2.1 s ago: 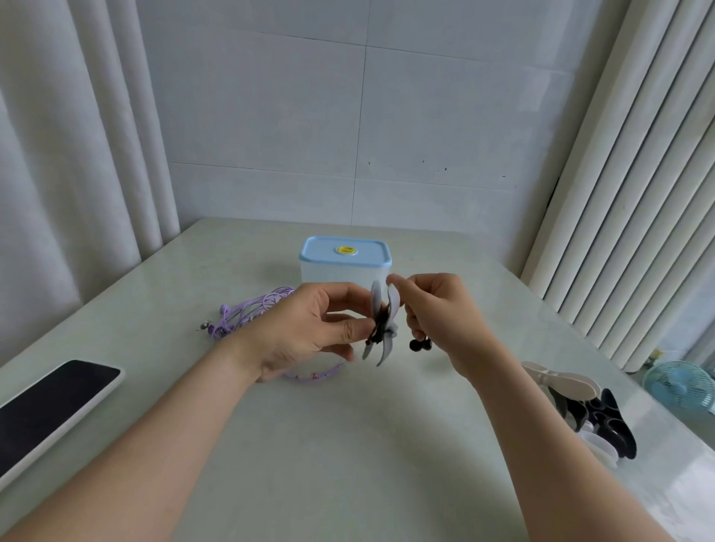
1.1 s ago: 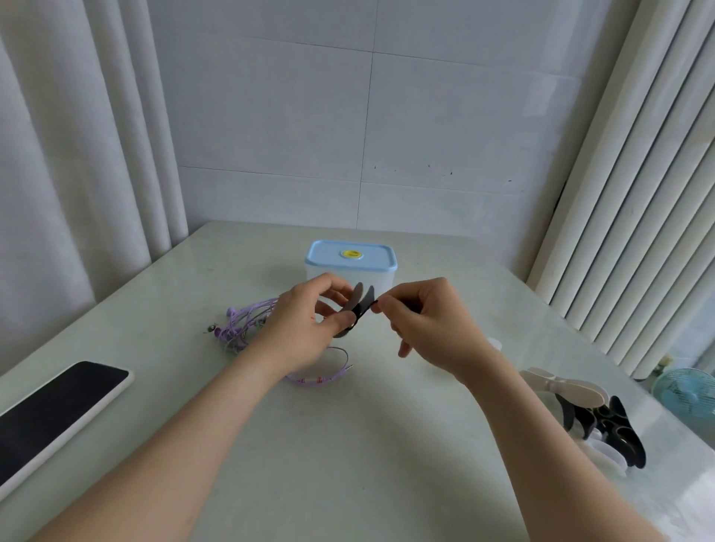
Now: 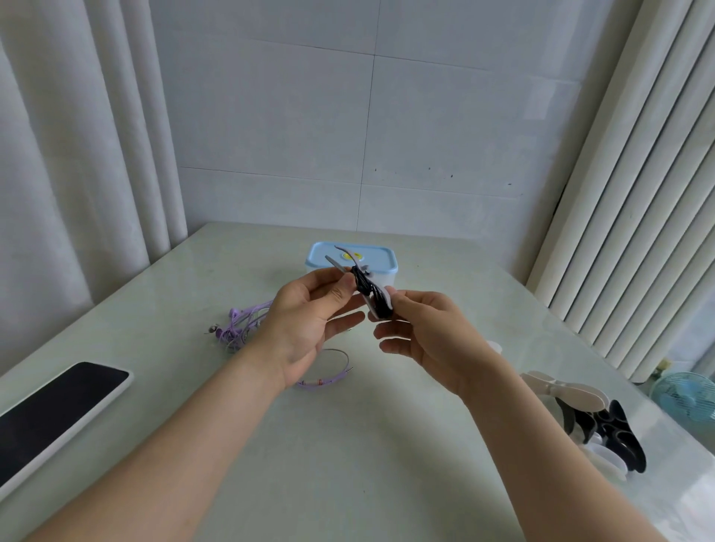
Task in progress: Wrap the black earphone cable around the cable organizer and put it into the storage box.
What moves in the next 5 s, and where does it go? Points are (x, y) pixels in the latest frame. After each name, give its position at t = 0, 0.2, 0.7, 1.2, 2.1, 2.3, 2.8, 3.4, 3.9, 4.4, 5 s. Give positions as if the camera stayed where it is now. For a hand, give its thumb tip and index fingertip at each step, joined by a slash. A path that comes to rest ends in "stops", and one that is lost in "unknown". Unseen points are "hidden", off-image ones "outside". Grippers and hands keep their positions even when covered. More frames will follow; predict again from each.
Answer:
gray cable organizer with black earphones: (368, 287) (361, 287) (371, 303) (386, 326) hidden hidden hidden (393, 327) (393, 325) (347, 240) (330, 258)
blue box lid: (352, 257) (352, 257) (352, 257) (352, 257) (352, 257) (353, 256) (356, 243) (447, 289) (444, 300) stops
left hand: (348, 280)/(358, 276) (345, 282)/(353, 282) (369, 308)/(359, 295) (336, 308)/(365, 284) (294, 278)/(304, 259) (293, 286)/(303, 261) (321, 280)/(304, 259) (309, 268)/(307, 269) (315, 264)/(307, 268) (292, 263)/(303, 260) (294, 269)/(296, 258)
right hand: (388, 292)/(368, 309) (390, 300)/(374, 310) (390, 300)/(374, 310) (393, 320)/(401, 295) (337, 269)/(337, 255) (311, 265)/(324, 258) (326, 230)/(335, 228) (439, 308)/(432, 288) (384, 313)/(397, 312) (357, 222)/(363, 224) (319, 264)/(326, 261)

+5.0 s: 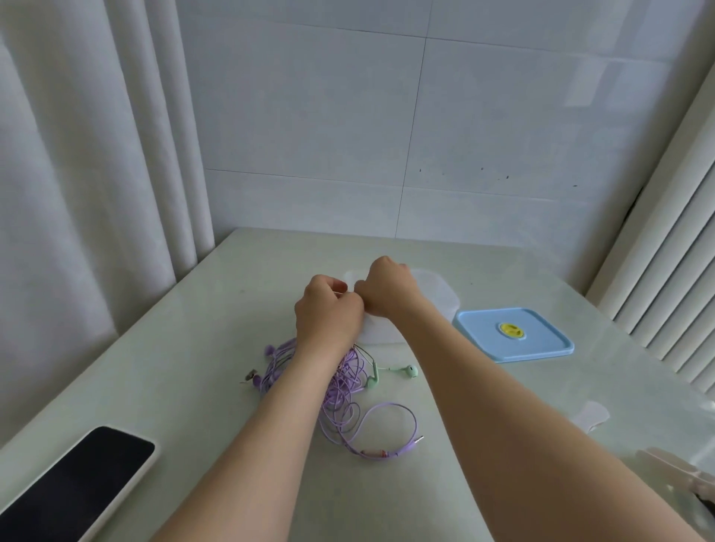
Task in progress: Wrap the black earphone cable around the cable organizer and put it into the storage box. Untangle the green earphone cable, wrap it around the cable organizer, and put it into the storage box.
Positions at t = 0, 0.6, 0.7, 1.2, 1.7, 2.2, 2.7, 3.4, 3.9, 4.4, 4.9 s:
gray cable organizer with black earphones: (392, 295) (372, 331) stops
tangled purple earphones: (324, 378) (324, 378) (324, 378) (382, 396) (371, 409) (362, 407) (359, 404) (386, 401) (394, 410) (390, 395) (395, 388)
green earphones: (378, 372) (378, 372) (378, 372) (405, 359) (333, 402) (339, 380) (342, 385) (371, 384) (388, 400) (384, 386) (387, 383)
left hand: (342, 300)/(342, 284) (328, 299)/(360, 294) (319, 306)/(351, 302) (343, 344)/(375, 351) (333, 344)/(332, 367) (318, 311)/(324, 316) (330, 324)/(338, 323) (361, 369)/(366, 332) (389, 360)/(382, 361) (379, 344)/(374, 352) (383, 340)/(391, 349)
right hand: (367, 289)/(377, 288) (373, 374)/(377, 356) (386, 373)/(385, 368) (440, 355)/(430, 344) (368, 386)/(369, 362) (410, 398)/(383, 393) (391, 354)/(409, 342) (419, 351)/(412, 324) (434, 357)/(420, 360) (399, 359)/(398, 356) (405, 358)/(395, 356)

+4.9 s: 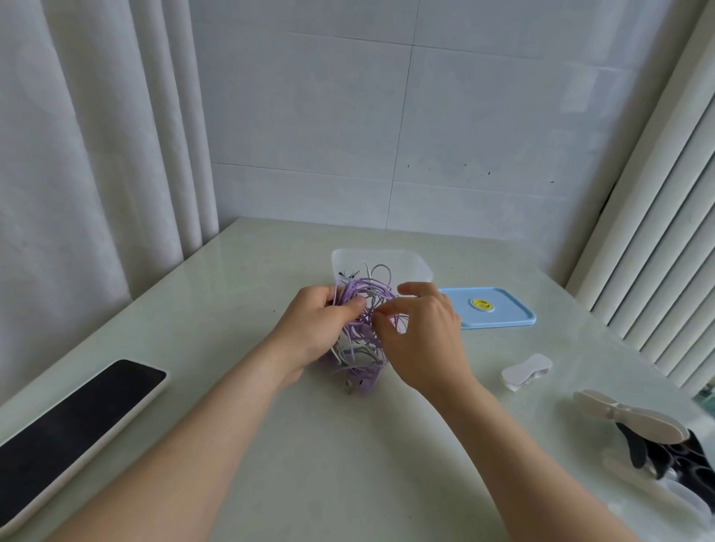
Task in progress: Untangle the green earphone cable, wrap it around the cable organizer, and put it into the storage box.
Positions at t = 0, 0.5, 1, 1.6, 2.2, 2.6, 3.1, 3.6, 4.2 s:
tangled purple earphones: (362, 324) (362, 320) (325, 307) (318, 306) (320, 301) (334, 306) (343, 317) (341, 308) (326, 312)
green earphones: (362, 333) (376, 317) (387, 294) (387, 291) (382, 311) (393, 288) (372, 297) (383, 289) (372, 314)
left hand: (360, 298)/(367, 307) (354, 283)/(349, 294) (295, 285)/(292, 298) (303, 294)/(291, 270) (338, 324)/(337, 319) (326, 283)/(341, 290) (354, 291)/(363, 295) (338, 323)/(336, 302) (280, 324)/(289, 294)
right hand: (378, 313)/(370, 313) (410, 288)/(411, 307) (452, 289)/(457, 290) (427, 288)/(415, 283) (430, 306)/(425, 334) (432, 290)/(413, 288) (368, 312)/(365, 316) (414, 274)/(408, 281) (401, 299)/(399, 297)

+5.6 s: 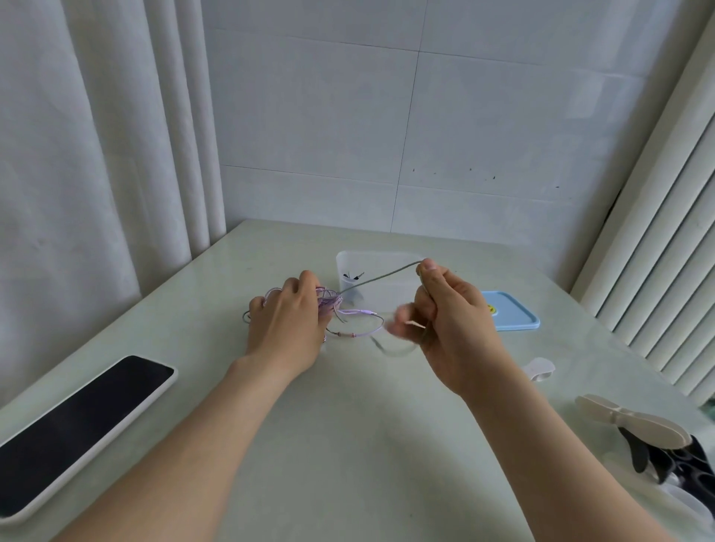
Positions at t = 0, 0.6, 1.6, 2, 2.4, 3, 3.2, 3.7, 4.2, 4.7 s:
tangled purple earphones: (322, 306) (331, 312) (322, 315) (323, 314) (328, 314) (328, 318) (331, 316) (310, 309) (322, 314) (334, 320)
green earphones: (382, 293) (380, 321) (379, 305) (361, 336) (365, 336) (390, 313) (394, 314) (384, 333) (383, 341) (369, 365)
left hand: (330, 303)/(311, 296) (360, 317)/(347, 304) (316, 296)/(322, 283) (324, 296)/(331, 294) (353, 307)/(352, 292) (355, 294)/(343, 307) (334, 285)/(338, 304) (288, 277)/(283, 302) (317, 283)/(302, 310) (350, 291)/(333, 312)
right hand: (423, 268)/(413, 276) (417, 313)/(410, 297) (435, 285)/(428, 309) (368, 299)/(355, 329) (367, 312)/(362, 330) (454, 280)/(450, 274) (474, 287)/(468, 279) (462, 290)/(471, 247) (439, 303)/(448, 294) (371, 343)/(367, 322)

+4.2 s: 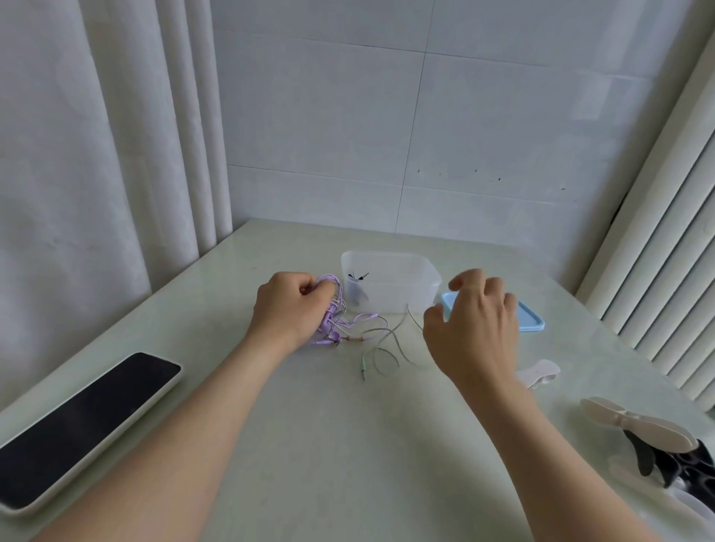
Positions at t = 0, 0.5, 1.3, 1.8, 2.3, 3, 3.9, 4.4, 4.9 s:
tangled purple earphones: (327, 314) (339, 319) (332, 330) (347, 337) (352, 329) (360, 328) (358, 341) (352, 345) (358, 327)
green earphones: (388, 341) (373, 365) (367, 359) (374, 363) (376, 367) (375, 366) (375, 353) (378, 342) (387, 321)
left hand: (323, 283)/(307, 310) (356, 291)/(338, 312) (335, 293)/(330, 305) (327, 312)/(352, 319) (347, 320)/(360, 294) (345, 310)/(358, 303) (360, 302)/(361, 294) (349, 276)/(361, 295) (355, 323)/(342, 294)
right hand: (444, 304)/(453, 294) (376, 343)/(372, 322) (366, 319)/(364, 329) (381, 334)/(372, 343) (368, 323)/(361, 322) (378, 307)/(373, 322) (374, 312)/(371, 291) (375, 311)/(374, 313) (429, 264)/(420, 271)

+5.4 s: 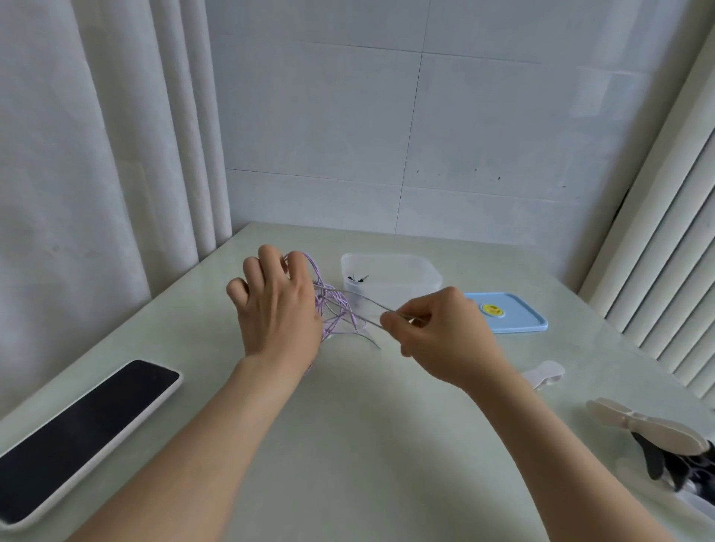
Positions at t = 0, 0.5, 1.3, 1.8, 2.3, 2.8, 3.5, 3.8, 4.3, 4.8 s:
tangled purple earphones: (330, 307) (351, 311) (335, 311) (351, 319) (343, 331) (339, 329) (337, 332) (347, 336) (353, 324) (350, 315)
green earphones: (370, 314) (393, 301) (382, 268) (404, 274) (403, 338) (392, 359) (360, 423) (352, 427) (351, 419) (348, 417)
left hand: (289, 323)/(291, 282) (335, 327)/(328, 289) (313, 326)/(307, 284) (342, 327)/(339, 281) (322, 275)/(340, 261) (305, 298)/(316, 286) (312, 312)/(322, 321) (340, 317)/(352, 324) (355, 286)/(366, 288) (342, 266)/(351, 267)
right hand: (391, 317)/(401, 336) (444, 267)/(416, 286) (414, 269)/(409, 290) (460, 248)/(452, 263) (437, 301)/(450, 337) (396, 314)/(381, 305) (383, 322)/(359, 324) (389, 344)/(370, 342) (383, 309)/(370, 293) (376, 316)/(366, 317)

